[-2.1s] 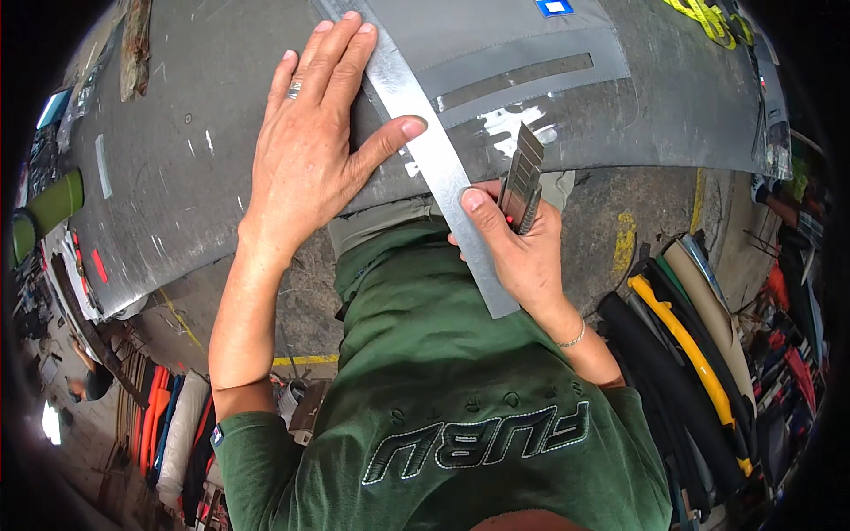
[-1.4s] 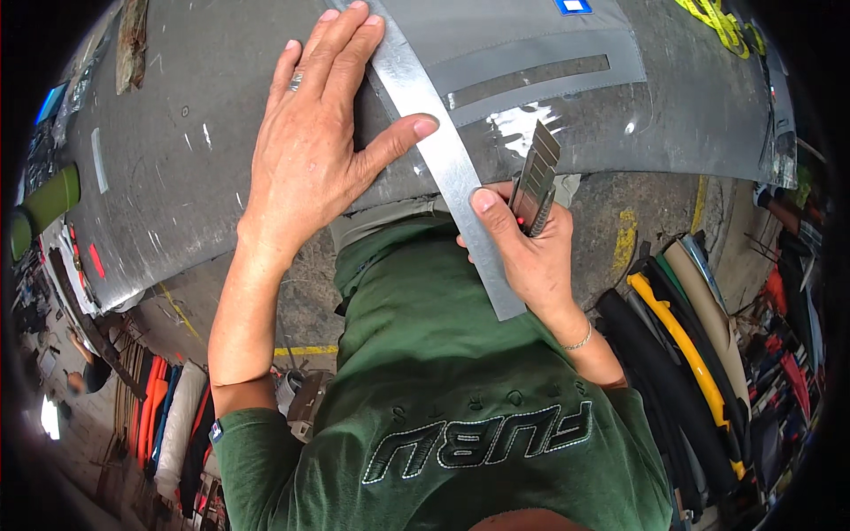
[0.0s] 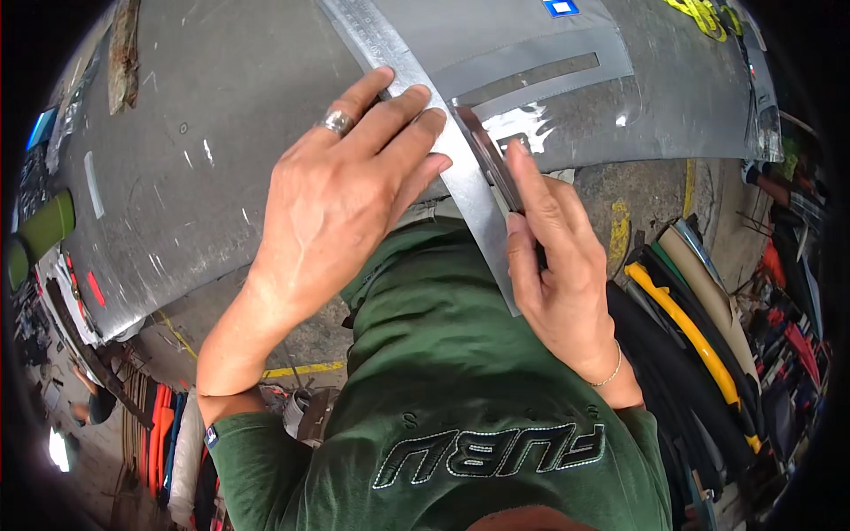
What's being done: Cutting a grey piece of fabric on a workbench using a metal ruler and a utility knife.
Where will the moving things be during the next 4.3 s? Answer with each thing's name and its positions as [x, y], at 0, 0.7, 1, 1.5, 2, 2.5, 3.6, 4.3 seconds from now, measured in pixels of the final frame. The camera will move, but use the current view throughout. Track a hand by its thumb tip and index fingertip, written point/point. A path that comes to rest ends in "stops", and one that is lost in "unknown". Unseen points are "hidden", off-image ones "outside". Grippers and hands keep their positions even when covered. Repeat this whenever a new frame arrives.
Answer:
long metal ruler: [433, 109] [428, 92] [428, 93] [427, 93] [427, 95] [455, 139] [456, 160] [451, 154]
black utility knife: [505, 179] [496, 173] [494, 171] [494, 165] [497, 166] [684, 177] [443, 50] [445, 59]
left hand: [437, 161]/[436, 120] [430, 171]/[443, 122] [430, 171]/[446, 123] [431, 169]/[443, 123] [433, 168]/[445, 122] [437, 166]/[450, 118] [437, 180]/[447, 124] [435, 182]/[450, 124]
right hand: [525, 227]/[520, 141] [521, 234]/[504, 136] [520, 234]/[502, 135] [548, 237]/[500, 132] [552, 244]/[502, 139] [777, 181]/[667, 79] outside outside

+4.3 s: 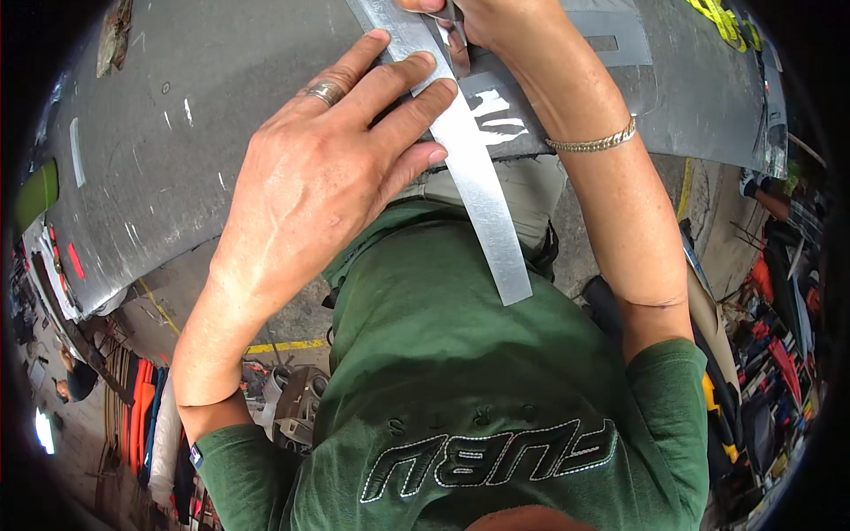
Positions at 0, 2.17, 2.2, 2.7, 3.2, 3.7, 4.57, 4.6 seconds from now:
long metal ruler: [456, 114] [179, 117] stops
black utility knife: [453, 24] [718, 203] [715, 191] [689, 112] [606, 119] [461, 112] [452, 111] [452, 110]
grey fabric piece with slot and flag patch: [584, 24] [584, 24] [584, 24] [483, 55] [478, 44] stops
left hand: [430, 154]/[453, 92] [321, 54]/[268, 8] [359, 49]/outside [372, 94]/outside [364, 87]/[393, 22] unknown

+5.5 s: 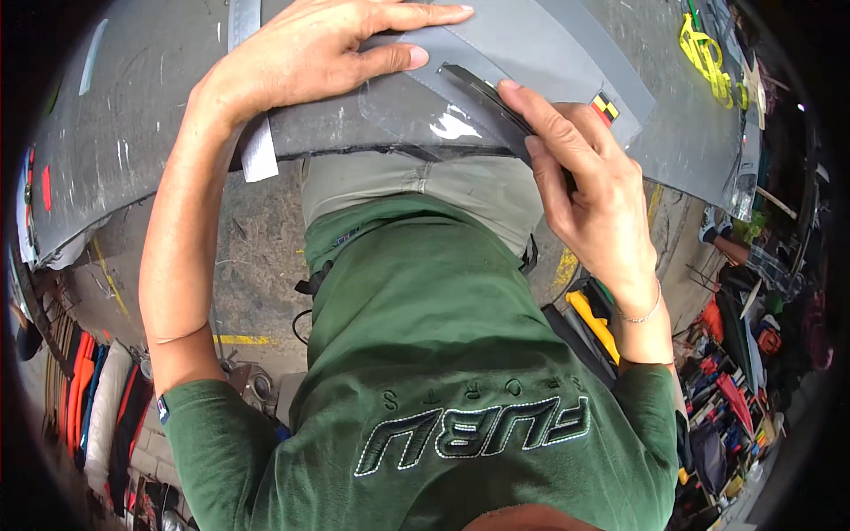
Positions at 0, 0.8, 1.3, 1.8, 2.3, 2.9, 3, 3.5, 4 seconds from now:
black utility knife: [502, 105] [490, 107] [486, 105] [473, 88] [571, 108] [533, 99] [552, 99] [641, 199] [611, 189]
grey fabric piece with slot and flag patch: [538, 56] hidden hidden hidden [515, 73] [594, 91] [601, 96] [498, 93] [494, 76]
right hand: [544, 143]/[504, 88] [534, 145]/[496, 91] [533, 146]/[494, 93] [541, 153]/[490, 99] [563, 128]/[576, 94] [474, 126]/[512, 128] [481, 116]/[512, 116] [605, 182]/[600, 188] [543, 172]/[554, 180]

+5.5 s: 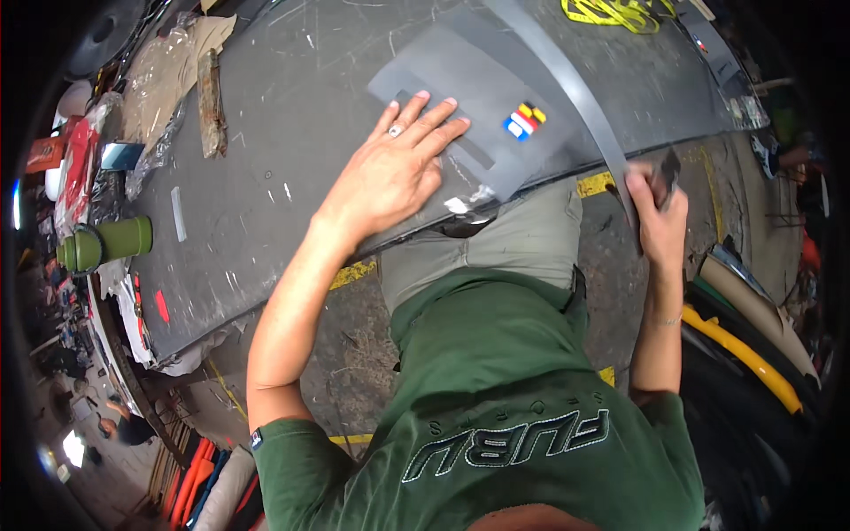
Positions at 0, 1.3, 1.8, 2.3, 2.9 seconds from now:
long metal ruler: [574, 86] [596, 88] [588, 77] [494, 106] [504, 129]
black utility knife: [665, 178] [623, 220] [632, 239] [599, 268] [575, 195]
grey fabric piece with slot and flag patch: [471, 100] [480, 94] [448, 102] [449, 120] [449, 120]
left hand: [435, 162]/[465, 121] [475, 139]/[469, 86] [465, 171]/[419, 112] [454, 166]/[419, 107] [480, 96]/[446, 43]
right hand: [629, 175]/[626, 169] [605, 207]/[605, 214] [608, 225]/[613, 234] [576, 269]/[582, 279] [558, 209]/[543, 194]

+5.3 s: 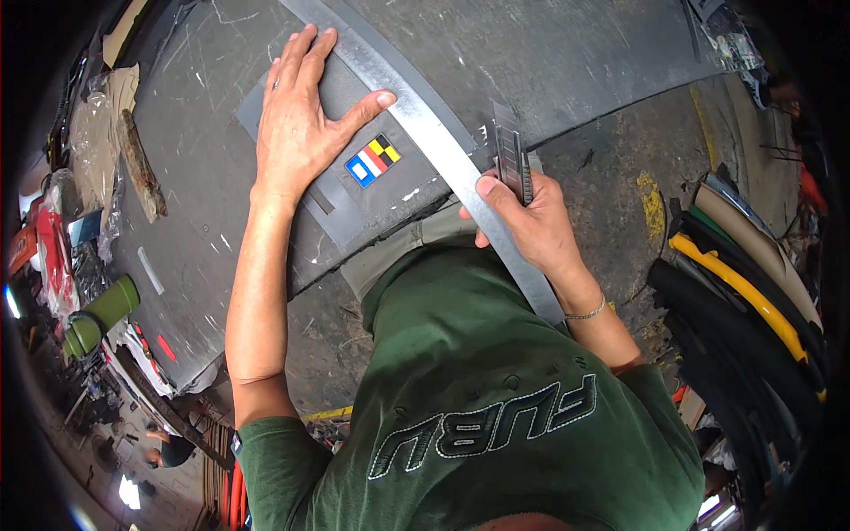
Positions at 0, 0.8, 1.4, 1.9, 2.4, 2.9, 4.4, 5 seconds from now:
long metal ruler: [428, 130] [424, 127] [423, 123] [424, 123] [429, 134] [440, 145] [426, 127] [432, 126]
black utility knife: [511, 162] [510, 159] [514, 165] [517, 165] [512, 155] [508, 153] [513, 156] [487, 91]
left hand: [398, 105]/[335, 35] [395, 103]/[333, 36] [399, 107]/[336, 35] [401, 108]/[340, 36] [392, 106]/[357, 27] [407, 146]/[368, 27] [409, 114]/[338, 37] [419, 122]/[339, 37]
right hand: [485, 178]/[476, 190] [484, 175]/[475, 187] [488, 175]/[482, 194] [489, 178]/[483, 195] [487, 173]/[476, 184] [482, 167]/[469, 179] [486, 175]/[477, 185] [506, 131]/[502, 64]

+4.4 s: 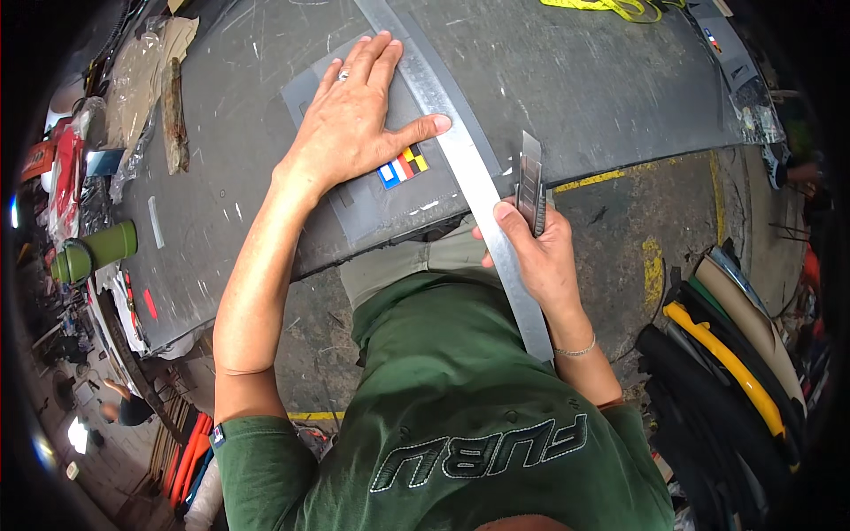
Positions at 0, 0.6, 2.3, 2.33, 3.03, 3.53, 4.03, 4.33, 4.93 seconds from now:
long metal ruler: [457, 146] [463, 146] [472, 154] [475, 157] [476, 163] [472, 162] [475, 163] [473, 167] [475, 172]
black utility knife: [531, 190] [521, 122] [456, 85] [458, 88] [506, 177] [632, 180] [546, 64] [470, 73] [466, 85]
left hand: [444, 131]/[396, 43] [451, 140]/[397, 44] [469, 133]/[408, 40] [467, 138]/[408, 49] [446, 130]/[393, 46] stops
right hand: [503, 202]/[492, 212] [531, 162]/[540, 100] [485, 113]/[459, 62] [490, 119]/[463, 68] [544, 224]/[515, 152] [631, 213]/[644, 164] outside outside/[421, 13] outside/[422, 27]

